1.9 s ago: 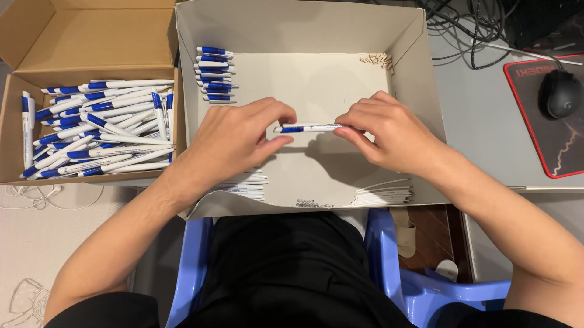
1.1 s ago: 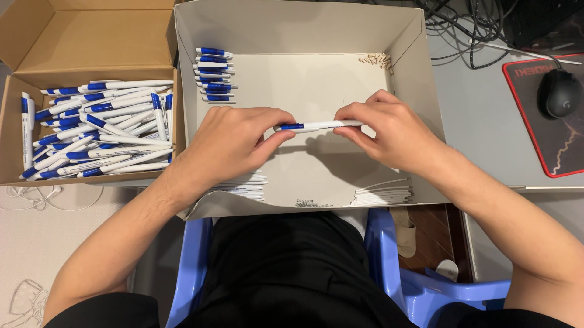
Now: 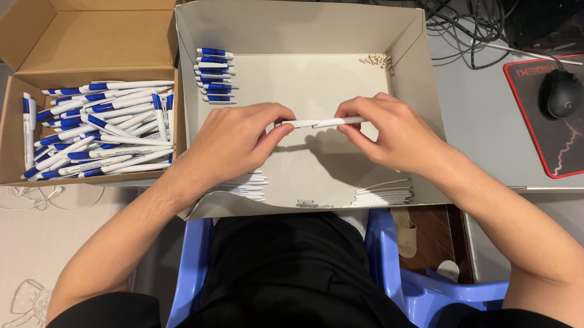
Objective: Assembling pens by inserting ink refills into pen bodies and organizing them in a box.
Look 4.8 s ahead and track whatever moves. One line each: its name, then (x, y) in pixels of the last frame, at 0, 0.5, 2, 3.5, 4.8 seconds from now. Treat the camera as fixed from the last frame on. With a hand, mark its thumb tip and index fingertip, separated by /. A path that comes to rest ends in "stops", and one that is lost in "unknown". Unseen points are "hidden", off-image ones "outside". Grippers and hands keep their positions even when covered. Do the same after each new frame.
blue pen cap with white clip: (292, 124) (286, 116) hidden (194, 97) hidden
white pen barrel: (334, 121) (348, 112) (352, 106) hidden hidden
thin white ink refill: hidden (312, 115) (285, 100) (253, 83) (289, 117)
small metal spring: hidden hidden (309, 102) (283, 79) (317, 117)
left hand: (286, 125)/(292, 122) (282, 125)/(294, 104) (243, 99)/(252, 101) (216, 92)/(221, 89) (262, 119)/(268, 104)
right hand: (345, 126)/(337, 118) (350, 116)/(344, 107) (358, 113)/(347, 104) (261, 125)/(250, 114) (320, 119)/(320, 121)

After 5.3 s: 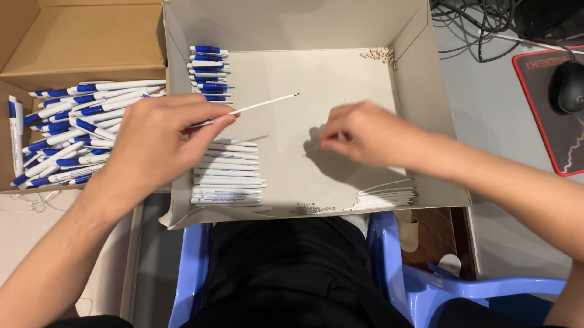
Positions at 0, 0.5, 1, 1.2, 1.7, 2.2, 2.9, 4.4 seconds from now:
blue pen cap with white clip: hidden hidden hidden (254, 151) (248, 139) (245, 141) (271, 141) (220, 53)
thin white ink refill: (255, 106) (268, 116) (288, 144) (293, 151) (362, 164) (373, 191) hidden hidden
left hand: (230, 118)/(232, 119) (237, 125)/(244, 124) (267, 149)/(278, 149) (281, 154)/(284, 159) (265, 158)/(260, 142) (257, 155)/(261, 142) (273, 149)/(298, 133) (180, 55)/(190, 60)
right hand: (324, 148)/(319, 147) (311, 190)/(309, 198) (298, 148)/(286, 119) (305, 156)/(302, 152) (372, 161)/(377, 160) (390, 177)/(401, 185) (349, 149)/(342, 146) (415, 45)/(401, 53)

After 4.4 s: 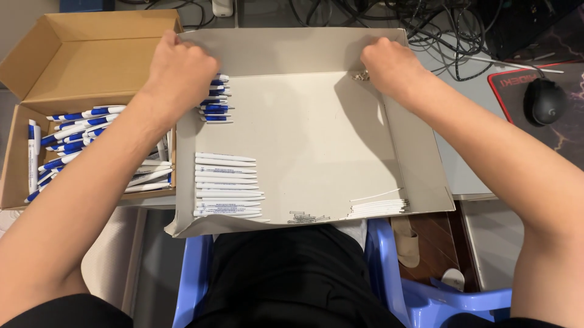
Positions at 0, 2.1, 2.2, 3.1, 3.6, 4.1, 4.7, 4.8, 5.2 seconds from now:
blue pen cap with white clip: hidden (59, 31) (176, 74) (273, 143) (274, 153) (274, 152) (277, 152) (277, 152) (277, 157)
white pen barrel: hidden (149, 54) (239, 85) (312, 142) (311, 147) (316, 149) stops
left hand: (184, 79)/(192, 84) (94, 73)/(81, 63) (159, 74)/(148, 69) (271, 148)/(280, 140) (273, 160)/(280, 149) (274, 160)/(281, 150) (276, 159)/(279, 151) (277, 158)/(281, 153) (276, 164)/(288, 166)
right hand: (396, 67)/(384, 74) (337, 128)/(329, 107) (329, 138)/(320, 85) (326, 146)/(317, 141) (323, 144)/(322, 151) (323, 151)/(314, 147) (326, 148)/(331, 156) (326, 148)/(332, 157) (325, 150)/(334, 159)

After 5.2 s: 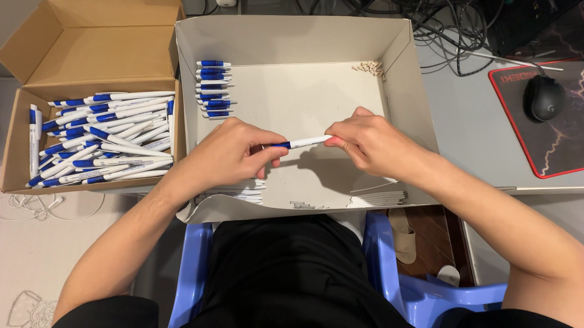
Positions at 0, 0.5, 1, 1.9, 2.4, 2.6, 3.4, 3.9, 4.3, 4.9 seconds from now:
left hand: (278, 152)/(289, 154) (286, 160)/(294, 145) (279, 152)/(288, 142) (282, 155)/(289, 146) (281, 154)/(289, 146) (281, 154)/(290, 147) (281, 155)/(290, 147) stops
right hand: (327, 140)/(336, 149) (327, 138)/(328, 143) (328, 141)/(325, 139) (325, 137)/(334, 148) (327, 145)/(327, 139) (326, 139)/(328, 146) (328, 144)/(330, 146) (327, 146)/(330, 148) (327, 144)/(328, 150) (326, 146)/(325, 147)

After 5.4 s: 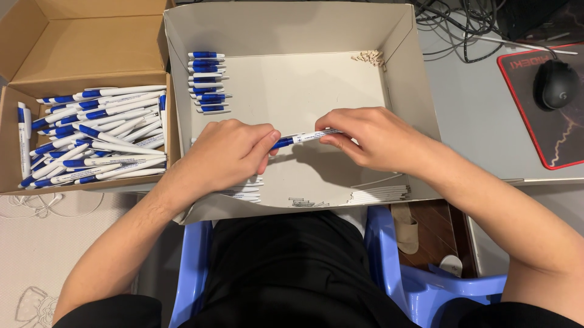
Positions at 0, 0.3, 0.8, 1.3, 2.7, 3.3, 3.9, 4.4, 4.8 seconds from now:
blue pen cap with white clip: (283, 142) (284, 138) (286, 135) (270, 123) (229, 116) (175, 118) (139, 117) (125, 102) (130, 100)
white pen barrel: (318, 135) (321, 132) (320, 130) (325, 126) (334, 128) (358, 117) (298, 129) (207, 186) (201, 197)
thin white ink refill: hidden hidden hidden (291, 127) (285, 128) (269, 124) (247, 113) (241, 98) (244, 98)
small metal spring: hidden hidden hidden hidden hidden (301, 123) (278, 108) (274, 92) (277, 93)
left hand: (271, 135)/(268, 162) (284, 146)/(282, 134) (276, 132)/(277, 143) (273, 127)/(258, 140) (256, 134)/(242, 132) (220, 128)/(182, 132) (195, 122)/(151, 131) (188, 104)/(143, 115) (192, 104)/(146, 114)
right hand: (325, 136)/(321, 134) (326, 133)/(324, 133) (326, 130)/(322, 130) (330, 128)/(324, 125) (341, 129)/(335, 127) (360, 125)/(359, 115) (306, 132)/(299, 129) (219, 188)/(217, 186) (233, 197)/(228, 197)

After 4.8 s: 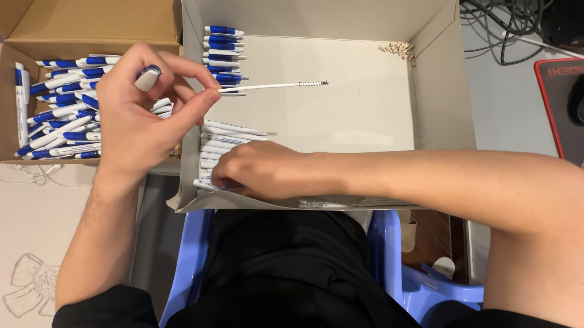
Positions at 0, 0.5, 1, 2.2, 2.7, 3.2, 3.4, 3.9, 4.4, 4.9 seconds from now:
blue pen cap with white clip: (148, 77) (153, 77) (167, 84) (176, 98) (214, 91) (238, 78) (253, 78) (277, 94) (328, 109) (337, 117)
white pen barrel: (212, 186) (217, 188) (237, 192) stops
thin white ink refill: (273, 86) (277, 87) (282, 97) (275, 114) (302, 117) (372, 149) (387, 177) hidden hidden hidden
small metal spring: (310, 84) (315, 86) (319, 99) hidden hidden hidden hidden hidden hidden hidden
left hand: (214, 87)/(164, 95) (219, 88)/(169, 94) (225, 94)/(177, 102) (225, 105)/(181, 113) (256, 108)/(223, 107) (269, 111)/(244, 94) (245, 86)/(247, 95) (271, 99)/(281, 91) (322, 115)/(316, 98) (327, 112)/(333, 108)
right hand: (245, 188)/(240, 189) (240, 194)/(222, 194) (335, 78)/(316, 97) (326, 199)/(322, 199) (322, 143)/(317, 100) (381, 145)/(382, 150) (402, 167)/(412, 174) (385, 165)/(390, 168) (331, 92)/(305, 115) (327, 91)/(307, 122)

